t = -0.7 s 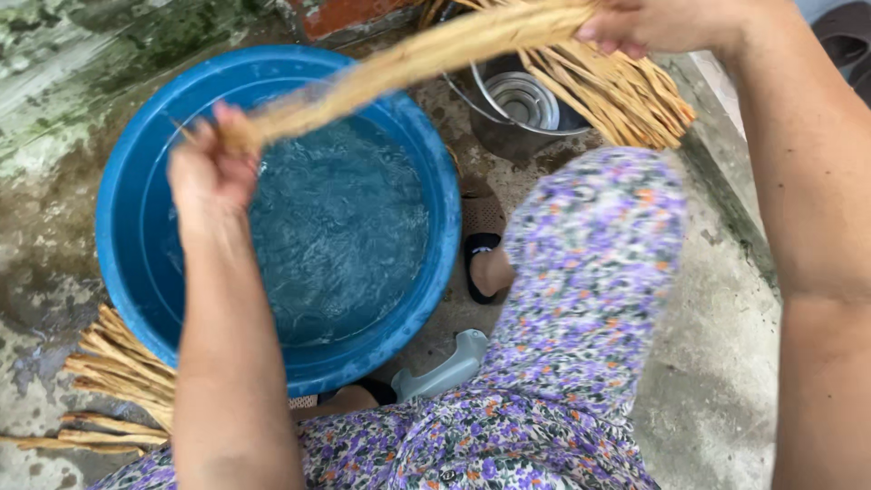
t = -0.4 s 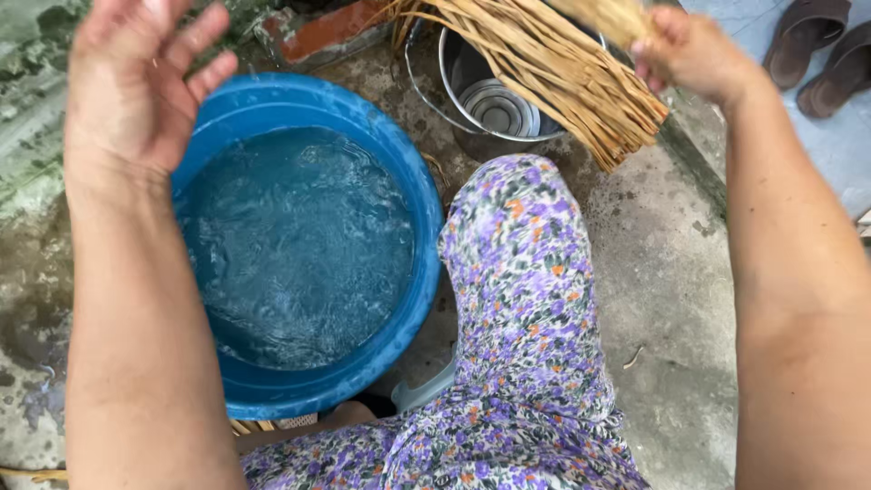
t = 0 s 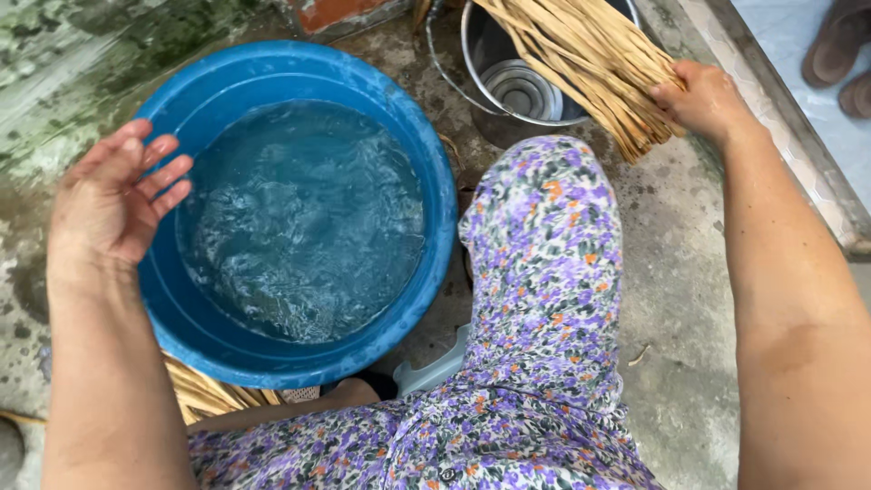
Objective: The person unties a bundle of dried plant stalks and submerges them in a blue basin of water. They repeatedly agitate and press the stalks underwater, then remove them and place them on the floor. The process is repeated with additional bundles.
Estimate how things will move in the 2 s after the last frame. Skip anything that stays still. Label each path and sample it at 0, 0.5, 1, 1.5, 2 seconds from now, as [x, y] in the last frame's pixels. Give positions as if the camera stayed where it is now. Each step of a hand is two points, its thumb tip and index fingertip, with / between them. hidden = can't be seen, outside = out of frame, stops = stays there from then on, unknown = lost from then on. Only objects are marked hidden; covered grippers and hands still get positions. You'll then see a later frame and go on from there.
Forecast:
small bunch of wet plant stalks: [602, 48] outside hidden hidden hidden
untied bunch of dried plant stalks: [211, 395] [211, 395] [211, 395] [45, 433] outside
left hand: [132, 143]/[140, 127] outside [197, 400]/[187, 406] [248, 369]/[235, 392] [225, 385]/[214, 390]

